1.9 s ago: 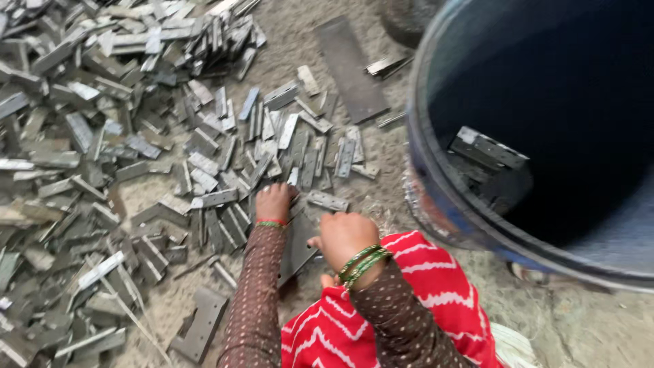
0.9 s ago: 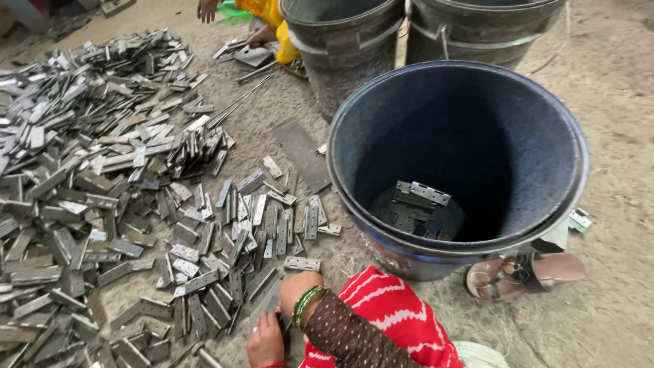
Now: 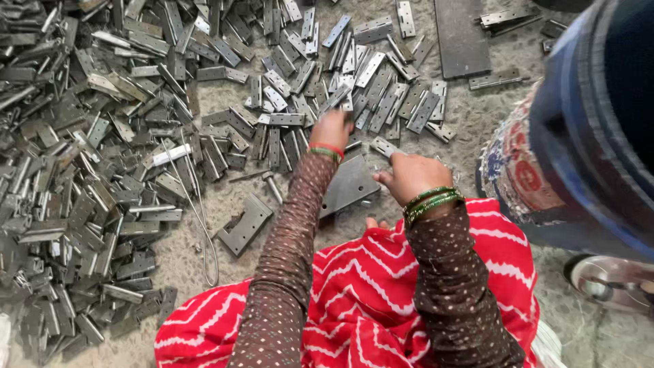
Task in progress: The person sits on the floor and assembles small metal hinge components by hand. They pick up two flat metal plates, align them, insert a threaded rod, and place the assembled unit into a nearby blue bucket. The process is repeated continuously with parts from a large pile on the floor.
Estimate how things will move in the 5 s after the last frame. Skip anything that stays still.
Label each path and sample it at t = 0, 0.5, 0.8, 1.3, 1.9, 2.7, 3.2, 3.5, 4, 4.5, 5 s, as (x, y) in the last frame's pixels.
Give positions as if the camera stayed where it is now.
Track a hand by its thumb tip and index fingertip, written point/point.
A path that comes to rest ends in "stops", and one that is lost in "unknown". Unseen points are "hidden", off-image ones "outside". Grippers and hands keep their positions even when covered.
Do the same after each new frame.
dark steel hinge: hidden (350, 150) (352, 103) hidden hidden hidden hidden hidden hidden hidden hidden
grey steel hinge: hidden hidden hidden hidden (287, 136) (322, 182) (315, 176) (312, 187) (290, 212) (270, 220) (300, 212)
left hand: (352, 124)/(346, 116) (340, 150)/(340, 145) (353, 116)/(345, 108) (415, 84)/(408, 57) (297, 141)/(296, 142) (321, 187)/(322, 178) (326, 179)/(321, 164) (330, 178)/(324, 160) (305, 187)/(308, 167) (315, 193)/(309, 181) (317, 198)/(308, 193)
right hand: (376, 177)/(398, 170) (375, 174)/(399, 167) (379, 178)/(401, 170) (377, 184)/(400, 174) (369, 180)/(393, 172) (366, 182)/(390, 172) (352, 181)/(381, 174) (349, 164)/(355, 162) (347, 162)/(346, 165) (351, 154)/(377, 162) (350, 161)/(378, 156)

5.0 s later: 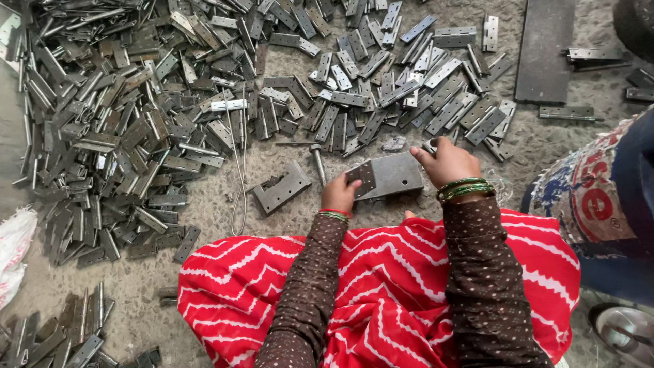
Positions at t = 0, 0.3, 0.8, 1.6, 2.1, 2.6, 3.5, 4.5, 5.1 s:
grey steel hinge: (361, 179) (366, 184) (427, 147) (444, 185) stops
shiny steel hinge: hidden (370, 125) (370, 125) (374, 126) (420, 146) (388, 167) (385, 168) (457, 171) (457, 171)
dark steel hinge: hidden hidden hidden hidden hidden hidden hidden (414, 83) (422, 137)
left hand: (360, 181)/(350, 174) (363, 185)/(358, 175) (410, 149)/(402, 137) (365, 132)/(366, 123) (392, 165)/(399, 138) (377, 167)/(377, 160) (375, 181)/(373, 176) (386, 106)/(391, 88) (381, 164)/(387, 139)
right hand: (413, 148)/(438, 152) (415, 148)/(439, 148) (421, 144)/(443, 135) (412, 146)/(434, 145) (416, 140)/(418, 129) (436, 129)/(456, 124) (468, 129)/(498, 117) (514, 122)/(542, 110) (491, 126)/(521, 113)

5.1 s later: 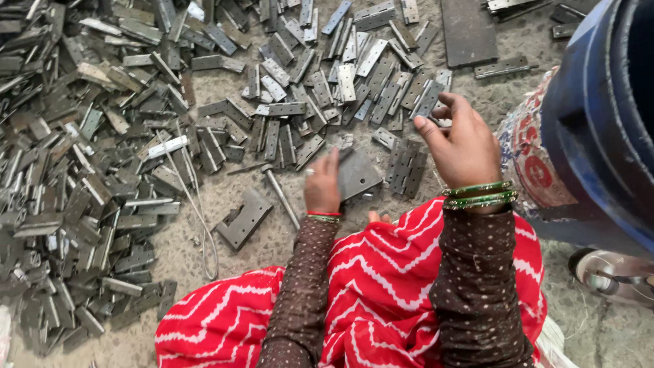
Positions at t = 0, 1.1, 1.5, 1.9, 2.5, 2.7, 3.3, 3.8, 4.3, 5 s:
dark steel hinge: (342, 155) (309, 212) (314, 204) (297, 216) (312, 195) (320, 198) (394, 172) (420, 148) hidden hidden
folded steel hinge: hidden hidden hidden hidden hidden hidden (337, 92) (351, 73) (368, 97) (318, 215)
left hand: (334, 170)/(331, 144) (339, 172)/(339, 155) (330, 170)/(329, 161) (315, 174)/(325, 165) (332, 182)/(317, 175) (333, 184)/(320, 176) (404, 176)/(391, 160) (354, 89)/(343, 86) (359, 126)/(362, 109) (354, 184)/(355, 155)
right hand: (417, 119)/(446, 94) (354, 153)/(351, 151) (355, 156)/(352, 160) (348, 165)/(336, 161) (364, 142)/(366, 126) (370, 135)/(373, 116) (424, 114)/(425, 93) (433, 106)/(440, 83) (397, 123)/(405, 106) (362, 157)/(360, 143)

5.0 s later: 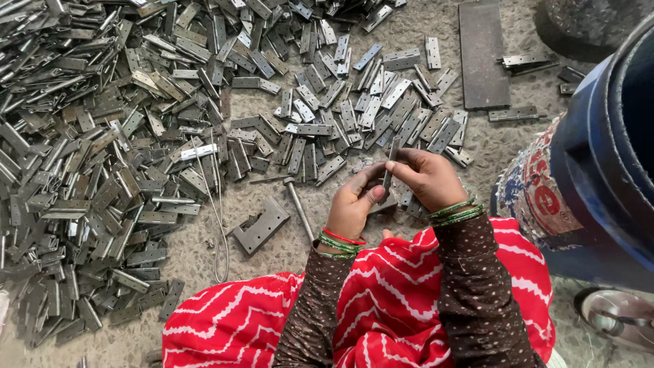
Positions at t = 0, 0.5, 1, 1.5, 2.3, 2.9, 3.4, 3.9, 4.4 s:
folded steel hinge: (390, 169) (382, 171) (325, 154) hidden hidden hidden hidden hidden hidden
grey steel hinge: hidden hidden hidden (342, 174) (372, 154) (357, 165) (357, 174) (353, 182) (360, 187)
left hand: (383, 188)/(384, 164) (376, 187)/(379, 166) (334, 171)/(318, 156) (347, 184)/(336, 172) (366, 173)/(367, 157) (340, 171)/(347, 163) (350, 182)/(350, 169) (354, 194)/(346, 189) (363, 198)/(352, 191)
right hand: (391, 166)/(389, 156) (385, 167)/(382, 158) (373, 157)/(385, 148) (373, 162)/(387, 151) (373, 162)/(373, 160) (376, 165)/(369, 155) (375, 166)/(369, 157) (398, 148)/(399, 133) (469, 126)/(470, 110)

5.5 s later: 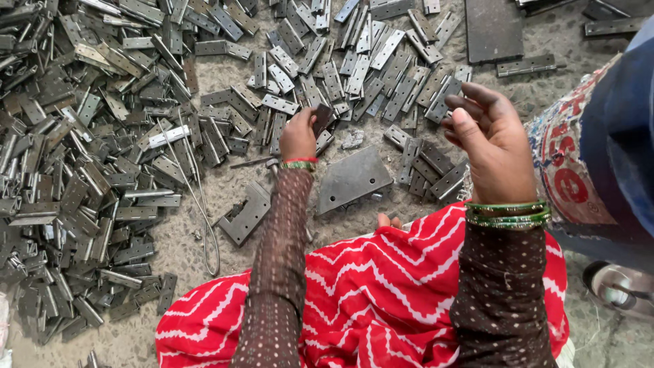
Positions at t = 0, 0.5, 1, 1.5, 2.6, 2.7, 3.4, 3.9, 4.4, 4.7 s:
dark steel hinge: (322, 118) (363, 169) (361, 163) (365, 155) (344, 174) (341, 168) (426, 158) stops
folded steel hinge: hidden hidden hidden hidden hidden hidden hidden (397, 106) (410, 117) (409, 117)
left hand: (312, 118)/(312, 114) (350, 174)/(350, 164) (363, 172)/(354, 150) (355, 164)/(358, 151) (351, 176)/(343, 163) (349, 174)/(341, 163) (363, 73)/(357, 69) (344, 116)/(346, 105) (392, 102)/(404, 90) (385, 104)/(388, 100)
right hand: (460, 113)/(465, 87) (431, 120)/(437, 96) (362, 153)/(373, 158) (368, 148)/(369, 142) (394, 134)/(400, 138) (405, 128)/(411, 125) (463, 106)/(469, 90) (423, 125)/(439, 110) (503, 102)/(515, 81) (510, 94)/(520, 72)

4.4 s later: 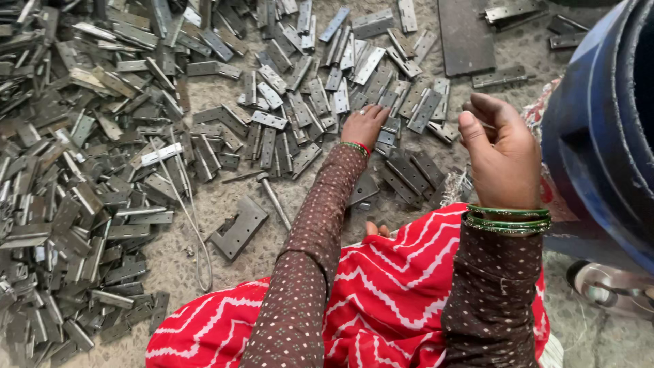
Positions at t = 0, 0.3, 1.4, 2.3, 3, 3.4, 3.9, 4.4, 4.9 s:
folded steel hinge: (386, 133) (385, 134) (450, 175) hidden hidden hidden hidden hidden hidden
shiny steel hinge: hidden (336, 94) (345, 95) (359, 167) (352, 158) (365, 168) (337, 185) (370, 179) (414, 190)
left hand: (375, 121)/(386, 110) (369, 123)/(372, 119) (350, 117)/(351, 109) (342, 174)/(345, 160) (341, 161)/(338, 148) (341, 160)/(341, 133) (337, 172)/(334, 162) (365, 181)/(366, 171) (329, 97)/(311, 95)
right hand: (463, 115)/(474, 97) (467, 108)/(476, 89) (452, 118)/(465, 96) (409, 134)/(424, 115) (396, 143)/(412, 124) (387, 150)/(375, 143) (378, 144)/(368, 163) (403, 131)/(415, 129) (417, 132)/(431, 121)

